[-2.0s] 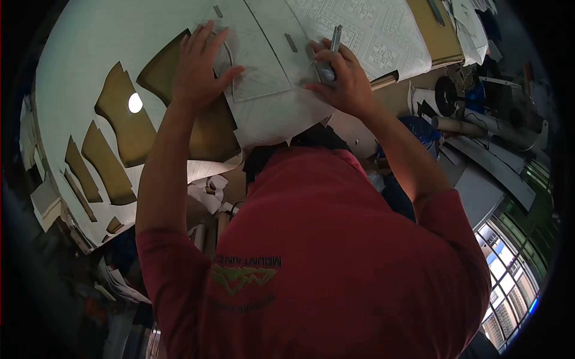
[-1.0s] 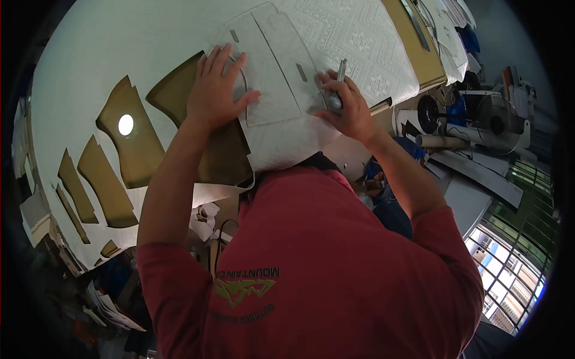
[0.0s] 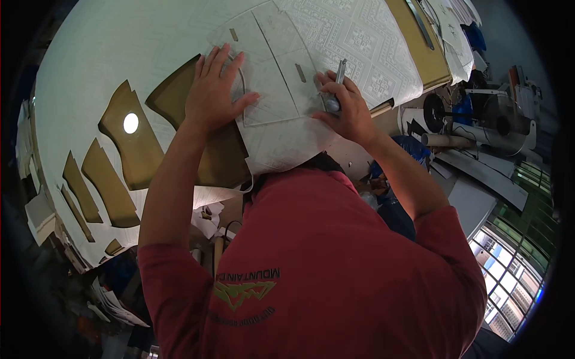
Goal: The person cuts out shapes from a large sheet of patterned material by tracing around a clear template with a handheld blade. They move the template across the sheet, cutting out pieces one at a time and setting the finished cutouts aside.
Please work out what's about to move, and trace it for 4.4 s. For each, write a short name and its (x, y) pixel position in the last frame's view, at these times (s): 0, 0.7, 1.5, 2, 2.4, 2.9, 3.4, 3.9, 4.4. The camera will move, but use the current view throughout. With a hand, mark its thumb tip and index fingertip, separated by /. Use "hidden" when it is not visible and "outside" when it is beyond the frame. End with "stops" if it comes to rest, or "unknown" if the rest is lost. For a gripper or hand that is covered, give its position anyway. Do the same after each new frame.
right hand: (318, 115)/(324, 89) (317, 119)/(322, 98) stops

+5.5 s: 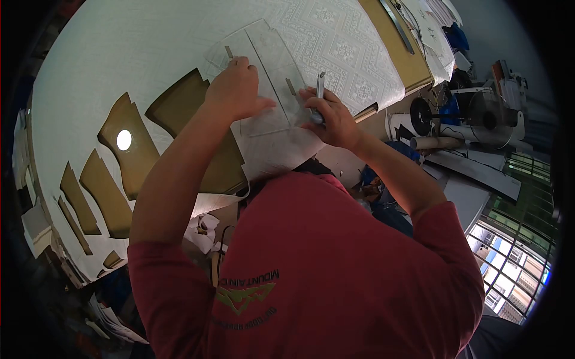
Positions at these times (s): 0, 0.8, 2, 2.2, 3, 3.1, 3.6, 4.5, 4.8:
clear plastic template: (262, 79) (263, 70) (279, 85) (280, 84) (270, 85) (270, 86) hidden hidden (273, 88)
gray-handled cutting blade: (319, 97) (319, 98) (324, 111) (333, 118) (341, 132) (342, 131) (338, 118) (258, 137) (259, 141)
left hand: (267, 103)/(249, 74) (273, 120)/(274, 54) (270, 120)/(271, 51) (269, 120)/(271, 51) (265, 114)/(273, 54) (265, 114)/(274, 54) unknown
right hand: (306, 126)/(308, 105) (303, 127)/(308, 106) (314, 142)/(317, 124) (317, 150)/(322, 135) (339, 136)/(337, 126) (337, 134)/(337, 124) (334, 123)/(331, 116) (256, 143)/(256, 137) (259, 146)/(258, 138)

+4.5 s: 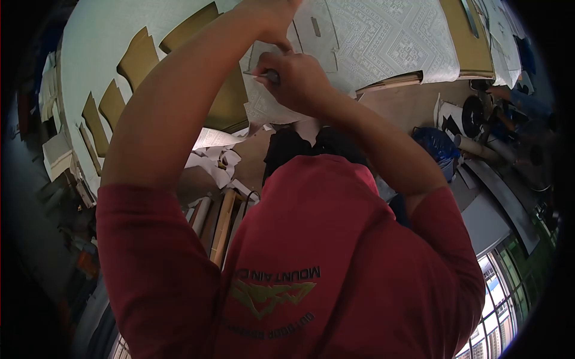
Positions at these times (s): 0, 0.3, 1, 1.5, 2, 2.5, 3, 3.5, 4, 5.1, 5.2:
clear plastic template: hidden (296, 27) (287, 24) (288, 20) (288, 22) (292, 23) (294, 25) (293, 25) (291, 24) (285, 12) (283, 12)
gray-handled cutting blade: (262, 75) (264, 80) (357, 89) (355, 86) (350, 75) (372, 51) (369, 43) (372, 46) (363, 56) outside outside
right hand: (259, 81)/(260, 75) (263, 85)/(264, 77) (348, 86)/(357, 83) (345, 84)/(354, 82) (342, 72)/(350, 68) (365, 53)/(365, 45) (367, 48)/(362, 42) (364, 57)/(362, 50) (356, 53)/(362, 50) outside outside

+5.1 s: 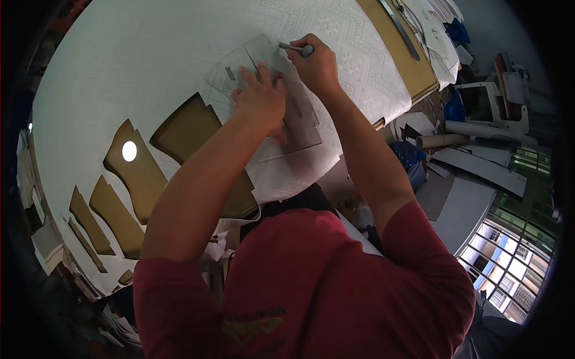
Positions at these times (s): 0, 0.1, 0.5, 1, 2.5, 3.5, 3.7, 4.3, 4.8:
gray-handled cutting blade: (296, 48) (297, 50) (298, 45) (292, 30) (282, 30) (202, 60) (210, 45) (354, 139) (317, 190)
left hand: (280, 139)/(274, 78) (281, 138)/(275, 78) (278, 140)/(275, 78) (276, 137)/(276, 77) (278, 140)/(276, 76) (274, 140)/(278, 78) (272, 140)/(277, 77) (278, 140)/(286, 85) (253, 139)/(286, 84)
right hand: (287, 52)/(295, 47) (286, 54)/(293, 47) (293, 51)/(294, 46) (289, 38)/(286, 35) (277, 33)/(282, 27) (209, 66)/(203, 65) (209, 53)/(202, 49) (349, 141)/(352, 135) (311, 192)/(315, 185)

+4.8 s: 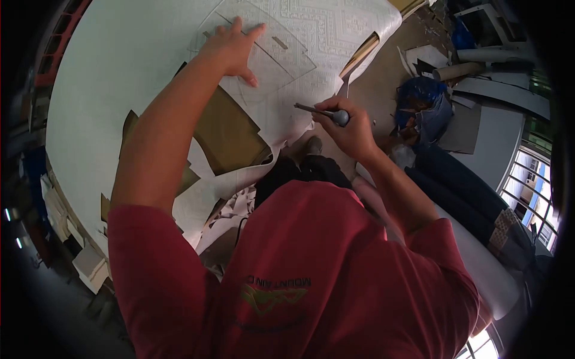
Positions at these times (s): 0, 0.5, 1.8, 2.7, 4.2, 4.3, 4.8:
clear plastic template: (257, 49) (258, 51) (267, 50) (260, 46) (253, 41) (253, 41) (245, 41)
gray-handled cutting blade: (323, 112) (282, 117) (239, 90) (196, 48) (336, 28) (333, 29) (277, 36)
left hand: (246, 84)/(262, 26) (249, 86)/(262, 26) (245, 65)/(254, 26) (219, 39)/(215, 31) (283, 100)/(276, 97) (254, 91)/(242, 87) (251, 82)/(234, 69)
right hand: (316, 115)/(319, 108) (273, 119)/(278, 111) (233, 89)/(239, 86) (192, 55)/(190, 50) (334, 45)/(327, 37) (327, 40)/(321, 34) (282, 60)/(277, 48)

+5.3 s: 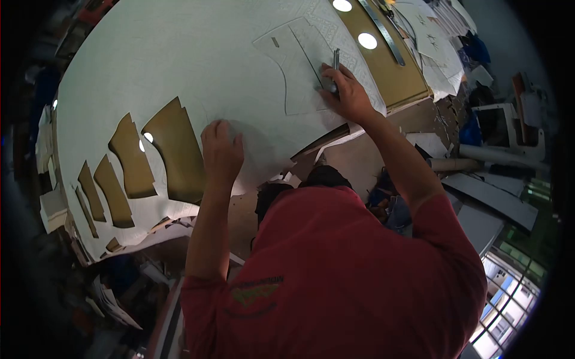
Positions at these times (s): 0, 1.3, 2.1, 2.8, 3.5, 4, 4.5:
clear plastic template: (304, 68) (301, 62) (298, 65) (300, 58) (290, 58) stops
gray-handled cutting blade: (336, 70) (344, 84) (345, 79) (348, 72) (344, 77) stops
white patterned cutout piece: (241, 121) (113, 163) hidden hidden hidden hidden hidden
left hand: (237, 135)/(225, 121) (98, 170)/(104, 176) (177, 113)/(165, 97) (279, 79)/(271, 51) stops
right hand: (325, 94)/(327, 77) (331, 95)/(335, 78) (325, 97)/(334, 80) (337, 99)/(341, 75) (331, 100)/(333, 78) stops

